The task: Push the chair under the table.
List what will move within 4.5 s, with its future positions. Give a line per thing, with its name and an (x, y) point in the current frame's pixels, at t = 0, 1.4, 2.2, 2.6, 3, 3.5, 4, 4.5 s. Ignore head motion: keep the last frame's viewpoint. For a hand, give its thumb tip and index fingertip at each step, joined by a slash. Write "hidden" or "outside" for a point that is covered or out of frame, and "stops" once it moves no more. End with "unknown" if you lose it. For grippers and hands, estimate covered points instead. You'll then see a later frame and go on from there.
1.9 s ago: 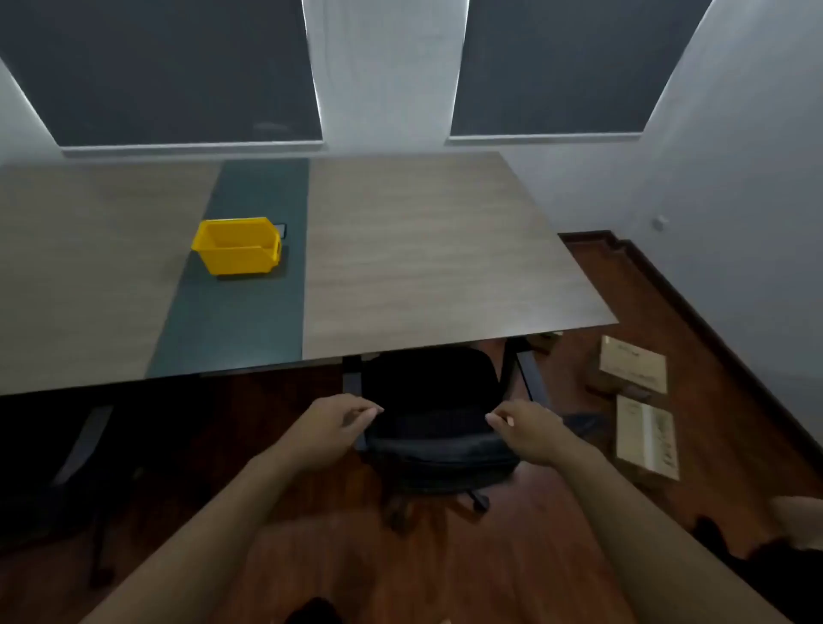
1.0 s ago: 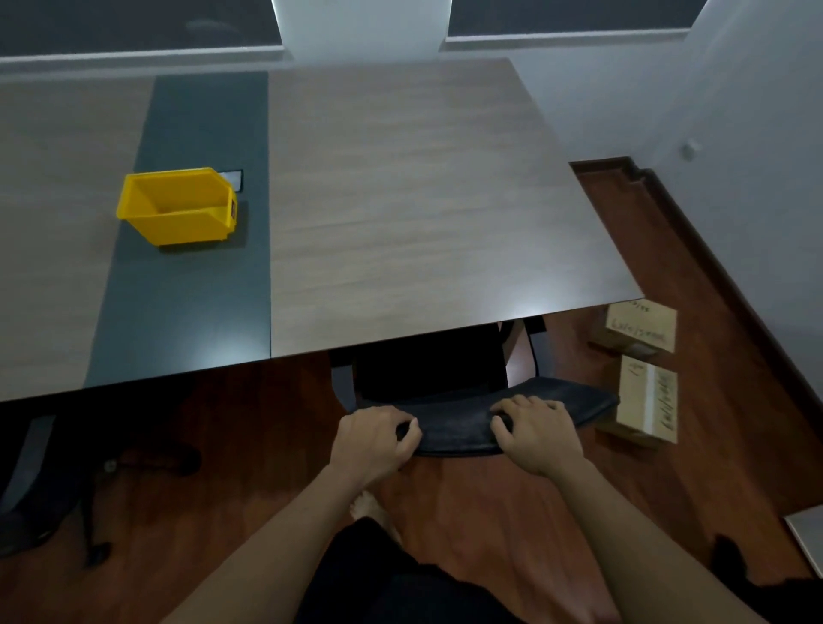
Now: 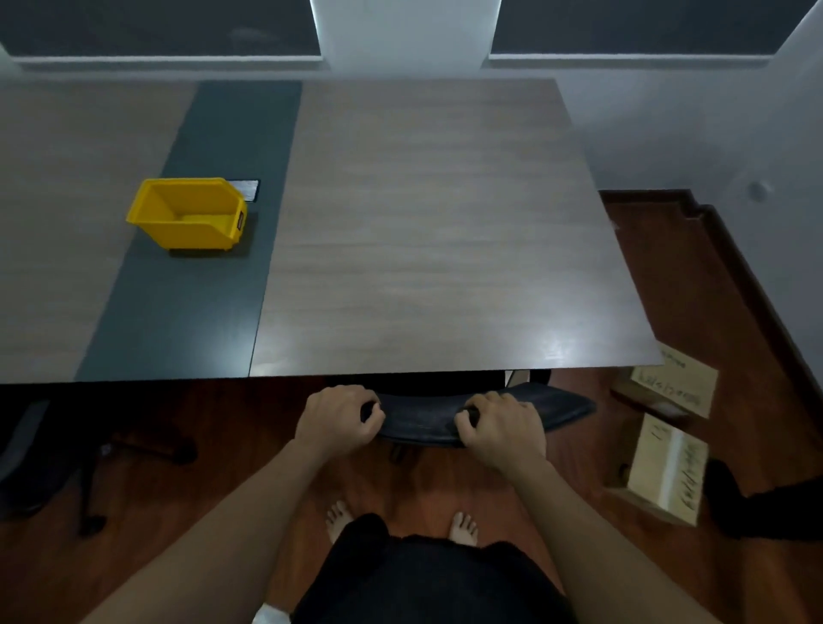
black mesh office chair: (444, 412) (398, 414) stops
black mesh office chair: (36, 457) (36, 457) (36, 457) outside outside outside outside outside
left hand: (377, 404)/(373, 405) outside outside outside outside outside outside outside
right hand: (463, 413)/(472, 414) outside outside outside outside outside outside outside

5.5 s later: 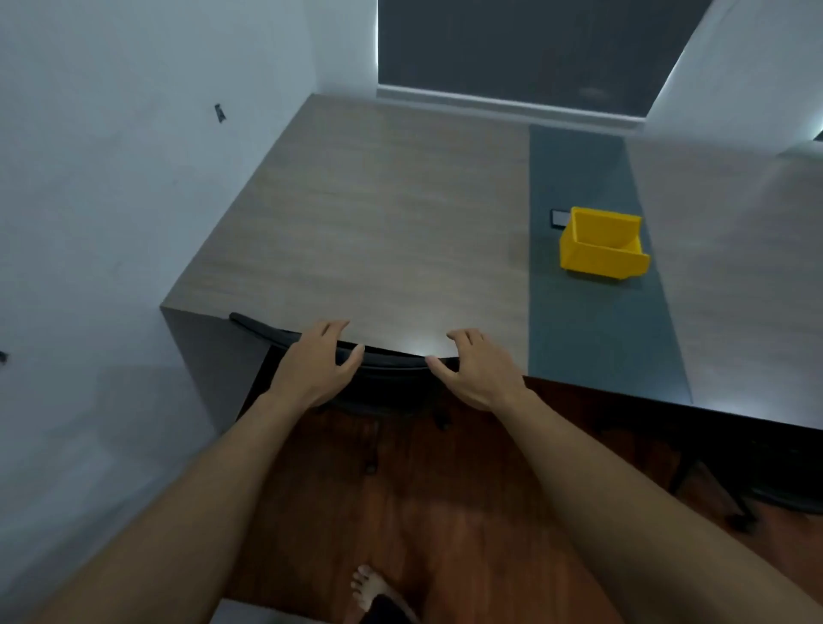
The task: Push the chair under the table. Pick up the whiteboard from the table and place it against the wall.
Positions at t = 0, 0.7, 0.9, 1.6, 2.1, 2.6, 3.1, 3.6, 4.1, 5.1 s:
long wooden table with grey stripe: (585, 251) (585, 251) (585, 251) (585, 251) (590, 273) (593, 273) (598, 276) (604, 277) (608, 274) (708, 251)
left hand: (363, 345)/(347, 319) (585, 423)/(550, 383) (620, 429)/(581, 386) (609, 355)/(574, 325) (590, 343)/(571, 314) (586, 341)/(570, 311) (586, 341)/(571, 311) (587, 346)/(571, 316) (589, 344)/(571, 314) (626, 345)/(583, 329)
right hand: (428, 354)/(451, 333) (696, 439)/(700, 405) (724, 444)/(731, 403) (647, 361)/(664, 341) (610, 341)/(637, 317) (610, 339)/(636, 315) (610, 339)/(635, 316) (612, 346)/(637, 322) (612, 344)/(637, 319) (686, 339)/(672, 319)

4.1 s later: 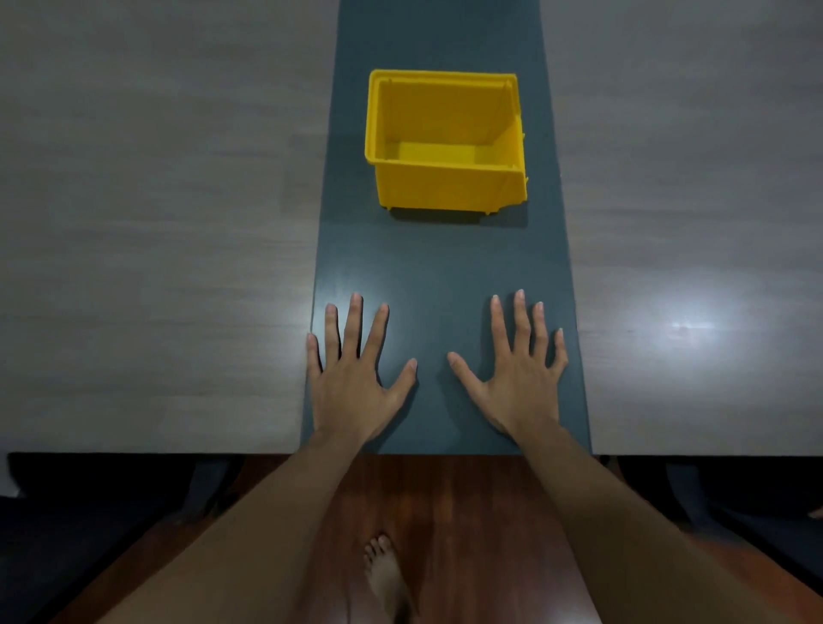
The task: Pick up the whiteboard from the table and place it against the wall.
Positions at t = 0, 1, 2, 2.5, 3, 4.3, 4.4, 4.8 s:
long wooden table with grey stripe: (444, 212) (120, 92) stops
left hand: (412, 360)/(380, 304) outside/(144, 564) unknown
right hand: (455, 353)/(503, 296) (450, 596)/(477, 419) unknown

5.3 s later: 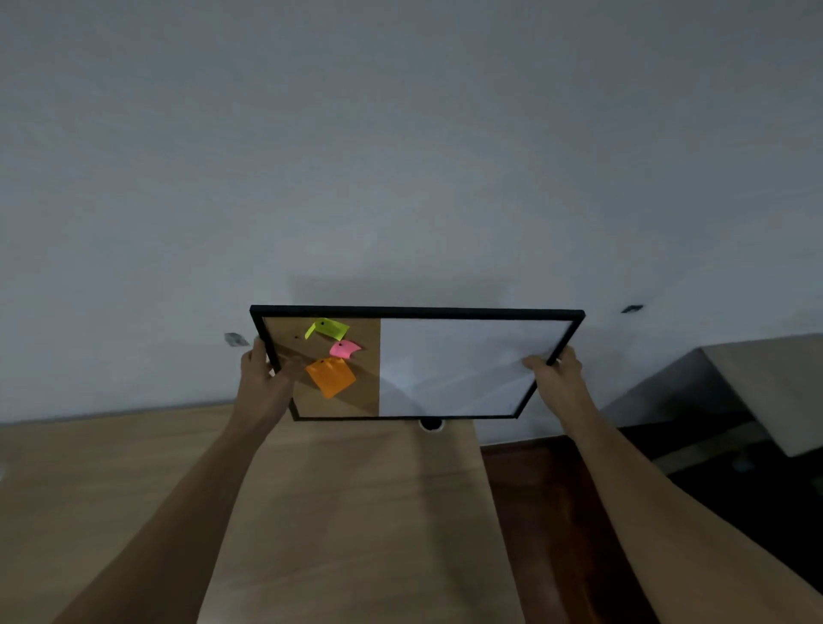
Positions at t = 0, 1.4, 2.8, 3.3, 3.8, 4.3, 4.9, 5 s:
black-framed whiteboard with sticky notes: (411, 364) (702, 362) (717, 319) (747, 322) (788, 324) (791, 319) (779, 309) (779, 309)
left hand: (296, 358)/(294, 336) (638, 341)/(638, 333) (709, 293)/(706, 300) (744, 305)/(740, 296) (772, 329)/(770, 301) (789, 332)/(781, 305) outside outside
right hand: (523, 358)/(542, 349) outside outside (821, 302)/(811, 315) outside/(811, 323) outside outside outside

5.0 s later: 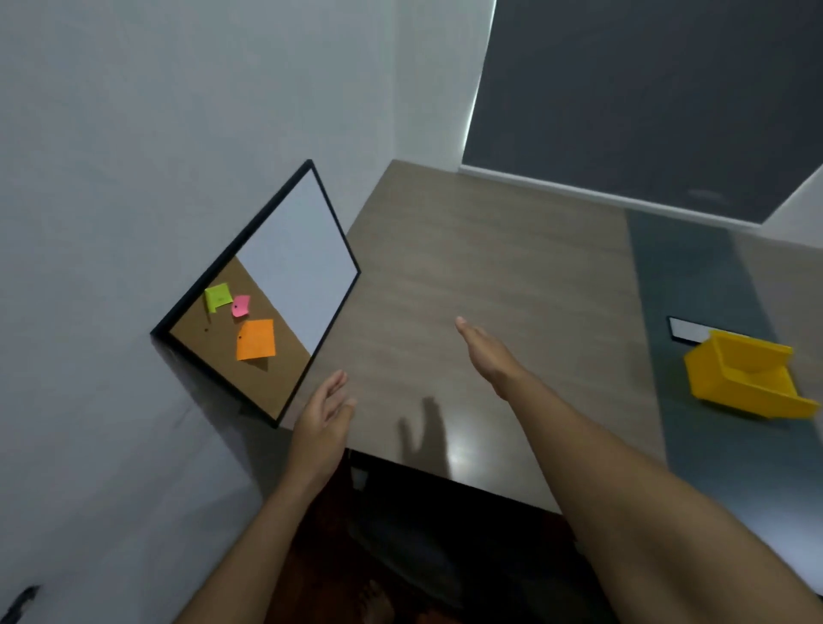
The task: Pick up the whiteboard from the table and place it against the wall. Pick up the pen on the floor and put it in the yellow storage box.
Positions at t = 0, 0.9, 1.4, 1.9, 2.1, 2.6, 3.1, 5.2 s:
left hand: (351, 401)/(345, 374) outside/(772, 595) outside outside outside unknown
right hand: (456, 319)/(458, 327) outside outside outside outside unknown

